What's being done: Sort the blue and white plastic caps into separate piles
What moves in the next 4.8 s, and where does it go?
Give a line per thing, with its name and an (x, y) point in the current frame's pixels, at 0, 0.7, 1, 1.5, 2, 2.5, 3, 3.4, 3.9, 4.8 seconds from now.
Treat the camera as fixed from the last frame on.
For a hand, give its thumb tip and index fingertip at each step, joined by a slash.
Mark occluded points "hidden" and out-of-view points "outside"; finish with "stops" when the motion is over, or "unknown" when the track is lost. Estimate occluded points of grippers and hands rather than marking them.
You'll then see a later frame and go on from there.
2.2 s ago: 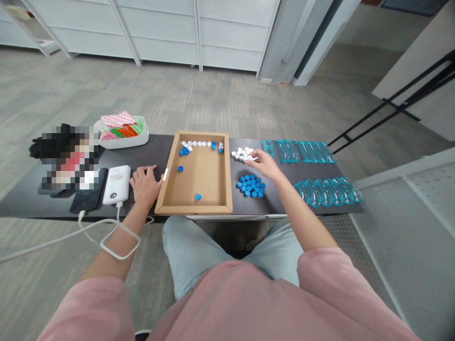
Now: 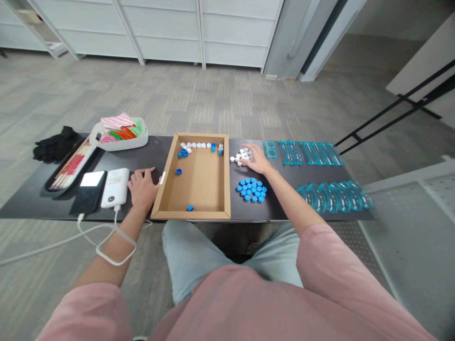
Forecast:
white plastic cap: (221, 147) (221, 147) (218, 151) (213, 157) (207, 164) (208, 171) (227, 164) (258, 159) stops
blue plastic cap: (213, 149) (213, 149) (213, 149) (212, 152) (198, 160) (193, 161) stops
left hand: (157, 176)/(153, 169) (165, 183)/(155, 168) (161, 179)/(154, 168) (157, 177)/(154, 169) (156, 177)/(153, 169) (157, 176)/(153, 169) (158, 177)/(153, 169) (157, 177)/(153, 169) (159, 178)/(153, 169) (162, 182)/(157, 166)
right hand: (239, 160)/(240, 146) (244, 138)/(240, 133) (217, 148)/(215, 147) (213, 154)/(214, 148) (210, 166)/(202, 167) (208, 172)/(206, 169) (227, 166)/(227, 166) (258, 161)/(260, 160) (259, 158)/(259, 156) (215, 165)/(213, 159)

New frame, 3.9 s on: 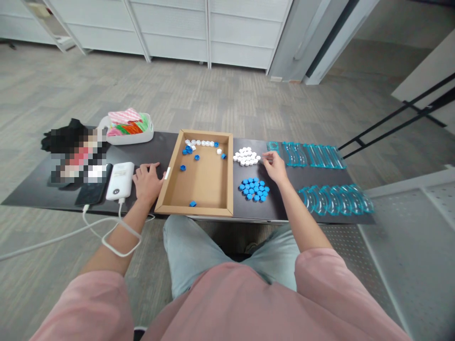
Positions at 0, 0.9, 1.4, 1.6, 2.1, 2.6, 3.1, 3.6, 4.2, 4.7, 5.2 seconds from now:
white plastic cap: (219, 151) (222, 154) (225, 156) (255, 144) (254, 149) hidden hidden hidden hidden hidden hidden
white plastic cap: hidden hidden hidden (193, 147) (193, 147) (193, 147) (192, 145) (199, 147) (261, 150) (258, 153) hidden
right hand: (262, 157)/(262, 155) (218, 163)/(217, 157) (226, 159)/(222, 155) (256, 146)/(256, 144) (256, 145)/(254, 145) (238, 145)/(235, 141) (194, 147)/(191, 147) (199, 149)/(200, 147) (262, 154)/(256, 149) (252, 144)/(245, 140) (208, 150)/(205, 145)

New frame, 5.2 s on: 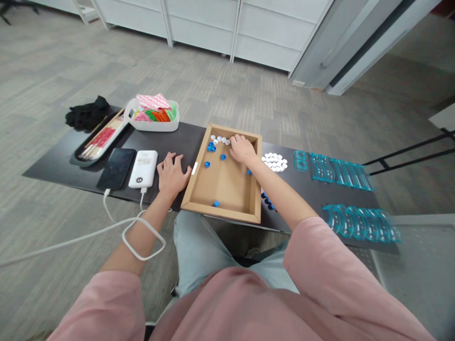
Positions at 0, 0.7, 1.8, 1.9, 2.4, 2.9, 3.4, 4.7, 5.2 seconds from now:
white plastic cap: hidden (231, 162) (292, 182) (290, 178) (290, 179) (287, 171) stops
white plastic cap: hidden hidden (228, 160) (228, 160) (228, 160) (228, 160) (228, 160) (295, 162) (288, 162)
right hand: (232, 149)/(229, 143) (233, 163)/(229, 162) (287, 182)/(288, 175) (287, 180)/(285, 174) (288, 179)/(288, 178) (284, 178)/(287, 168) (291, 174)/(290, 169) (293, 165)/(289, 160) (293, 167)/(285, 156)

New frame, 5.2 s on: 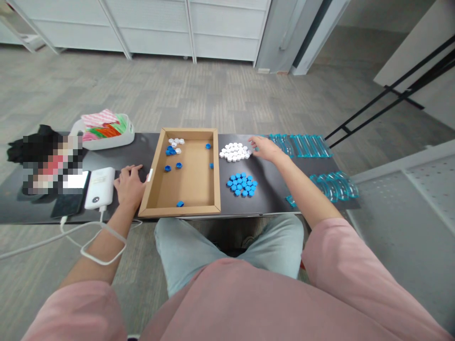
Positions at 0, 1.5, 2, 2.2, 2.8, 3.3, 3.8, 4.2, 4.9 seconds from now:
white plastic cap: (178, 151) (249, 135) (248, 140) (244, 145) hidden hidden hidden hidden hidden
blue plastic cap: (178, 166) (178, 166) (178, 166) (178, 166) (178, 166) (175, 181) (251, 168) (251, 170) (244, 175)
right hand: (256, 152)/(246, 143) (249, 136)/(252, 134) (248, 137)/(248, 138) (234, 134)/(234, 135) (183, 153)/(179, 151) (185, 180)/(181, 182) (247, 171)/(249, 166) (247, 169)/(248, 166) (190, 196)/(178, 197)

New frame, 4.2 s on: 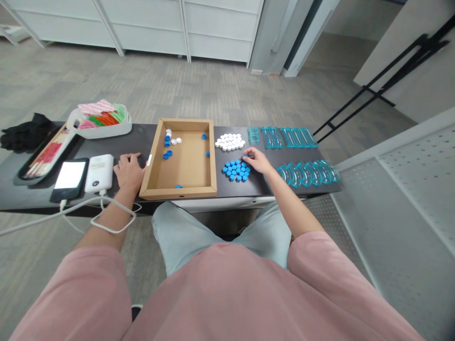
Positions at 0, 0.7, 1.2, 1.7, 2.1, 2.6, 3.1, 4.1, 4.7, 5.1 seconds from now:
blue plastic cap: (178, 187) (178, 187) (200, 160) (255, 160) (250, 162) (248, 161) (251, 162) (248, 164) stops
blue plastic cap: (166, 156) (166, 156) (166, 156) (166, 156) (166, 156) (166, 156) (166, 156) hidden hidden (190, 158)
blue plastic cap: (169, 153) (169, 153) (169, 153) (169, 153) (169, 153) (169, 153) (169, 153) hidden (178, 158) (198, 167)
left hand: (145, 162)/(139, 155) (144, 162)/(139, 154) (145, 162)/(139, 154) (147, 162)/(138, 155) (146, 163)/(138, 155) (145, 163)/(138, 155) (146, 162)/(138, 155) (171, 155)/(176, 152) (180, 160)/(182, 158) (186, 162)/(187, 159)
right hand: (241, 158)/(243, 155) (188, 182)/(177, 182) (197, 169)/(200, 160) (256, 165)/(252, 162) (255, 161)/(247, 154) (249, 163)/(251, 160) stops

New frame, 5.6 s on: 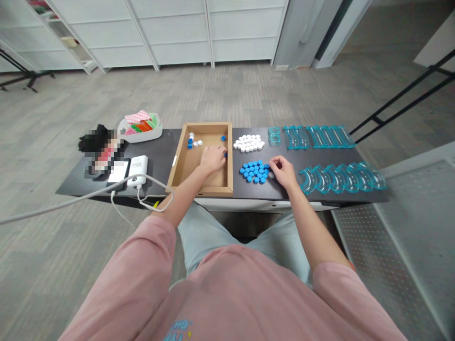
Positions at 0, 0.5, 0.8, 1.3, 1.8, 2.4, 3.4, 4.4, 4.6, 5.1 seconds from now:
blue plastic cap: (225, 155) (222, 156) (217, 156) (219, 162) (219, 162) (219, 162) (219, 162) (219, 160) (259, 152) (263, 149)
left hand: (223, 157)/(227, 154) (223, 157)/(223, 157) (214, 153)/(215, 157) (211, 163)/(213, 160) (213, 167)/(214, 161) (220, 166)/(219, 158) (180, 150)/(182, 147) (168, 168)/(165, 162) stops
right hand: (268, 162)/(270, 164) (268, 162)/(270, 164) (268, 162)/(270, 164) (267, 162)/(270, 164) (267, 162)/(270, 164) (268, 162)/(270, 164) (269, 162)/(272, 163) (222, 163)/(218, 161) (258, 155)/(258, 152) (261, 147)/(263, 150)

